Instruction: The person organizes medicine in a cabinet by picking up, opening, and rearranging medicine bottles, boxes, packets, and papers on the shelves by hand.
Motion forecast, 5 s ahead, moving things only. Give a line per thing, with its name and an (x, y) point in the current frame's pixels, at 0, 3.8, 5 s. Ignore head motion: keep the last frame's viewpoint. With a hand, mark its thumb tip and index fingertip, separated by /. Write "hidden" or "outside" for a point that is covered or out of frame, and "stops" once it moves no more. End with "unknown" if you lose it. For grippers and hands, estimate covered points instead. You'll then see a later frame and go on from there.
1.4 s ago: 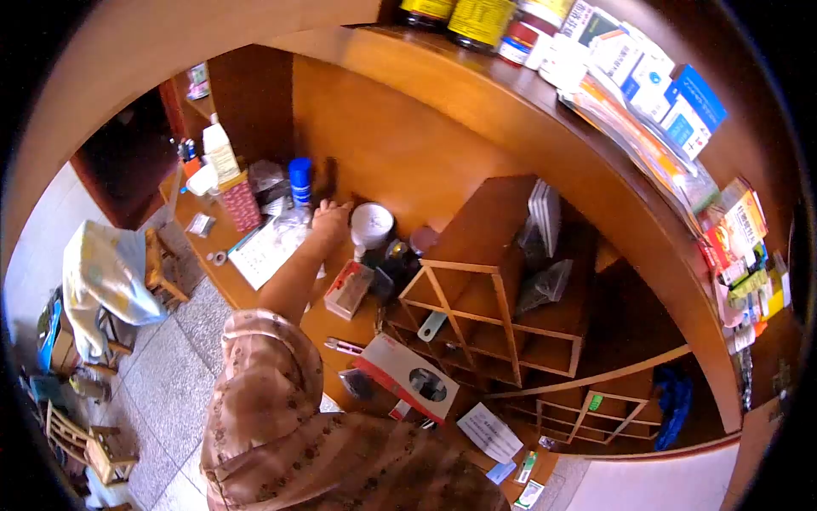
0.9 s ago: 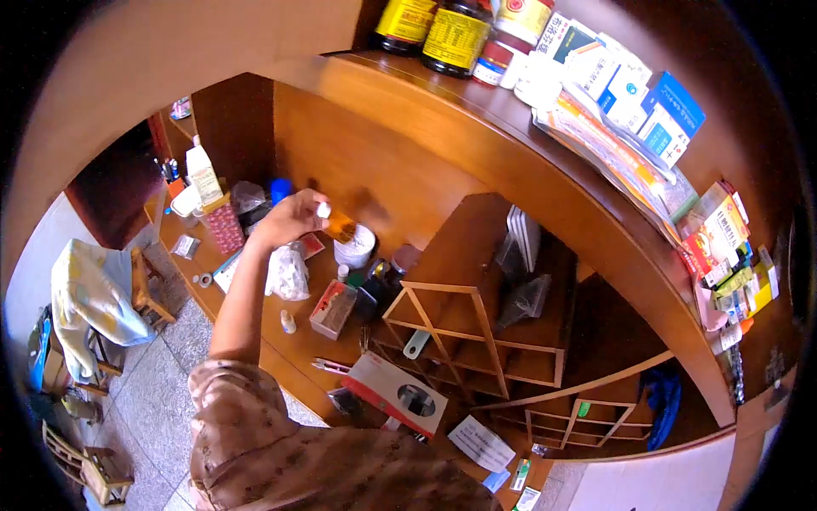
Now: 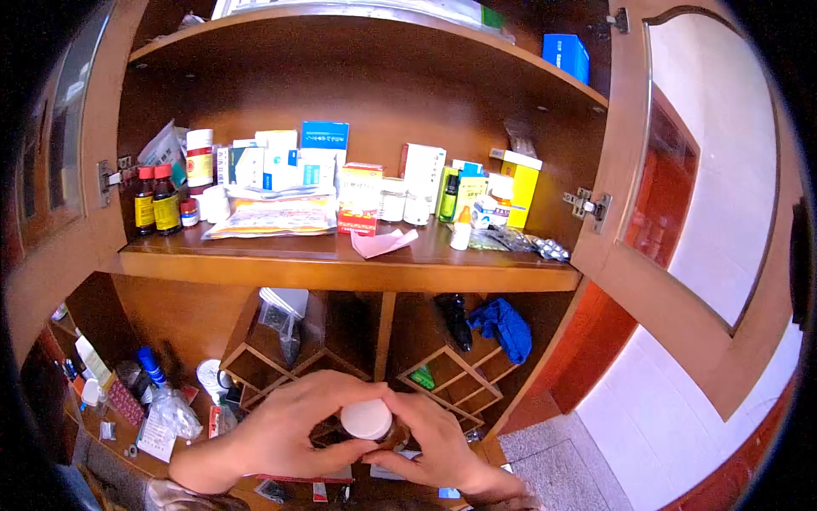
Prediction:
amber pill bottle with white cap and purple label: (371, 425) hidden (407, 491)

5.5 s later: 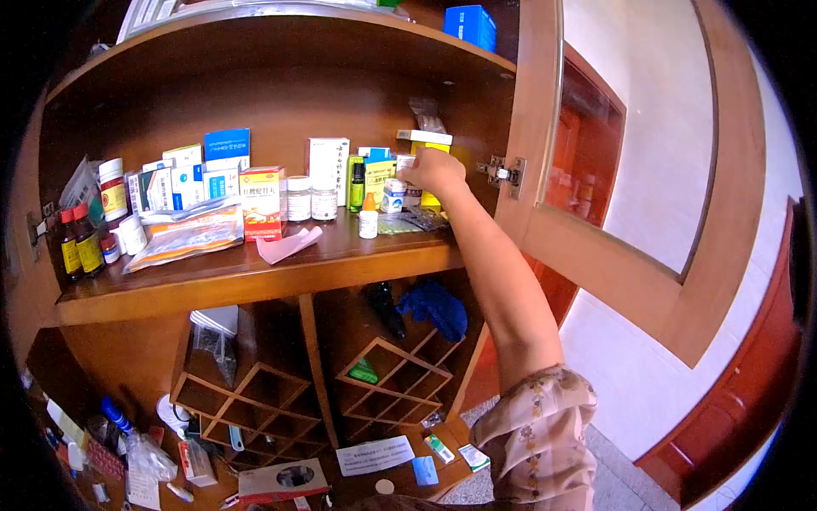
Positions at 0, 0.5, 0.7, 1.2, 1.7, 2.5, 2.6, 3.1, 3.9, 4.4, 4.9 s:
amber pill bottle with white cap and purple label: (384, 488) (384, 488) (384, 488) (384, 488) (384, 488) (384, 488) (384, 488) (384, 488) (384, 488) (384, 488) (392, 454)
amber pill bottle with white cap and purple label: (415, 168) (425, 143) (406, 266) (374, 393) (383, 408) (380, 407) (379, 410) (431, 175) (411, 183) stops

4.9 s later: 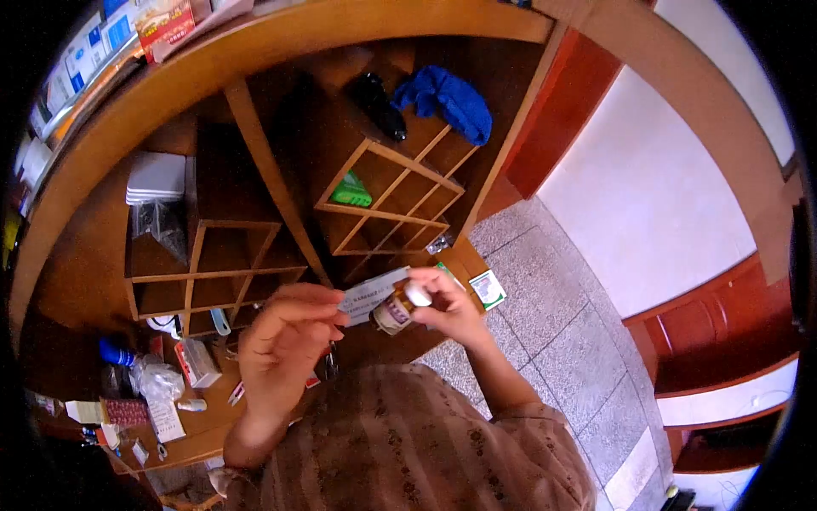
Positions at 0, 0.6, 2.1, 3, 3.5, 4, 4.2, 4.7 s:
amber pill bottle with white cap and purple label: (400, 308) (414, 323) (416, 322) (461, 293) outside (508, 236) (516, 253) (515, 262)
left hand: (329, 333)/(332, 305) (402, 371)/(388, 305) (405, 372)/(388, 303) (400, 353)/(383, 295) (396, 338)/(386, 294) (388, 320)/(390, 298) (403, 330)/(408, 308) (401, 331)/(408, 312)
right hand: (409, 323)/(405, 285) (457, 329)/(422, 264) (450, 311)/(425, 265) (472, 319)/(483, 223) outside (523, 257)/(507, 176) (536, 267)/(499, 195) (533, 278)/(497, 207)

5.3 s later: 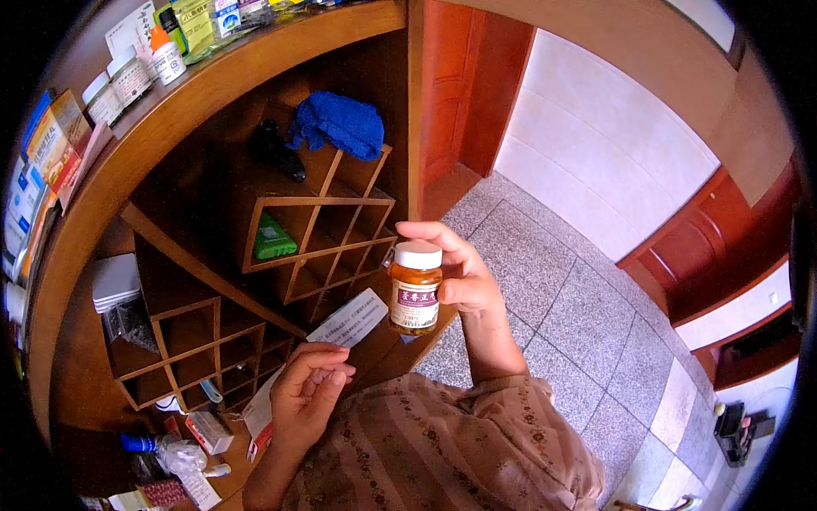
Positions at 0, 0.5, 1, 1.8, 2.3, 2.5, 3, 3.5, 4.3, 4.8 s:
amber pill bottle with white cap and purple label: (415, 289) (448, 248) (435, 257) (420, 271) (420, 271) (420, 271) (420, 271) (420, 271) (420, 271) hidden
crumpled clear plastic bag: (181, 456) (181, 456) (181, 456) (181, 456) (181, 456) (181, 456) (177, 462) (189, 452) (171, 468) (152, 485)
left hand: (341, 376)/(343, 357) (342, 375)/(348, 359) (273, 375)/(273, 358) (247, 480)/(252, 480) (218, 488)/(219, 489) (196, 481)/(194, 489) (184, 458)/(171, 474) (191, 456)/(168, 438) outside/(118, 508) (28, 297)/(24, 272)
right hand: (445, 297)/(400, 226) (442, 258)/(451, 227) (425, 266)/(434, 244) (321, 336)/(303, 322) (322, 354)/(309, 336) (324, 346)/(309, 331) (323, 356)/(309, 342) (341, 367)/(328, 352) unknown

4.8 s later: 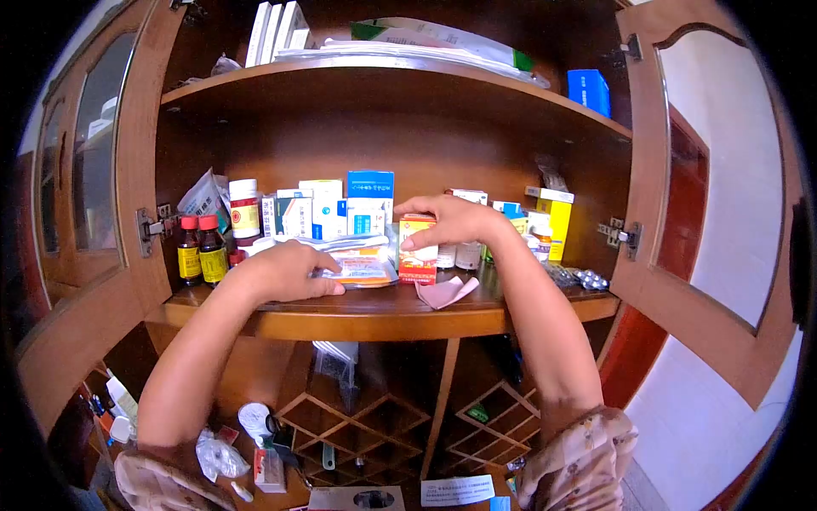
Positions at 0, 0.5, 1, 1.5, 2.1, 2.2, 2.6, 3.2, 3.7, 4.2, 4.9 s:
red and orange medicine box: (417, 250) (419, 248) (421, 236) (423, 249) (391, 262) stops
stack of orange and white foil packets: (345, 262) (340, 260) (332, 236) (290, 179) (384, 176) (394, 166) (420, 154) (405, 209) (400, 219) (365, 209) (153, 451)
left hand: (336, 292)/(331, 270) (317, 283)/(322, 275) (286, 248)/(297, 230) (250, 215)/(253, 202) (354, 221)/(366, 195) (366, 216)/(381, 191) (373, 192)/(342, 128) (317, 196)/(338, 154) (321, 193)/(332, 194) (239, 167)/(281, 149) (118, 500)/(102, 483)
right hand: (406, 252)/(399, 213) (407, 248)/(400, 213) (408, 226)/(407, 198) (409, 239)/(404, 212) (490, 153)/(433, 154) (471, 167)/(439, 156) (463, 167)/(455, 149) (457, 192)/(442, 161) (433, 190)/(447, 130) (430, 177)/(418, 171) (196, 231)/(207, 209)

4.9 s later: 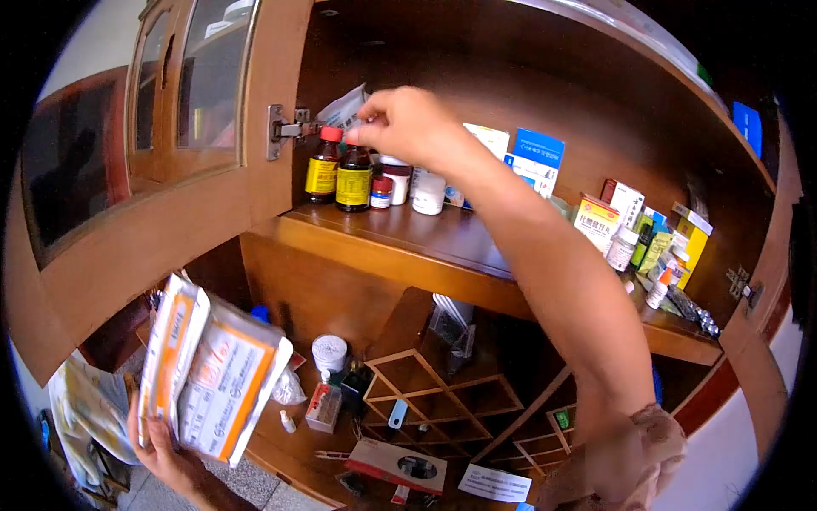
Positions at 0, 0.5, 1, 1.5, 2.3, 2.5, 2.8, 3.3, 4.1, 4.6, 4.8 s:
stack of orange and white foil packets: (211, 373) (230, 422) (251, 413) (252, 417) (261, 403) (257, 338) (295, 153) (368, 113) (373, 134) (367, 153) (365, 160)
brown bottle with red cap and yellow label: (354, 174) (388, 138) (516, 196) (501, 201) stops
brown bottle with red cap and yellow label: (323, 167) (323, 167) (323, 167) (323, 167) (479, 167) (477, 189) (475, 187) (475, 189) (485, 162) stops
left hand: (146, 419)/(132, 396) (177, 444)/(170, 425) (194, 430)/(188, 411) (197, 435)/(191, 420) (197, 426)/(189, 406) (186, 399)/(167, 372) (257, 170)/(250, 131) (356, 80)/(347, 68) (372, 100)/(360, 77) (382, 109)/(366, 96) (393, 113)/(377, 97)
right hand: (346, 142)/(362, 122) (388, 105)/(400, 102) (507, 180)/(512, 167) (345, 136)/(357, 123) (474, 144)/(483, 137) (474, 170)/(485, 160) (476, 164)/(483, 136) (467, 163)/(473, 146) (457, 178)/(460, 160) (418, 198)/(405, 178) (415, 191)/(406, 171)

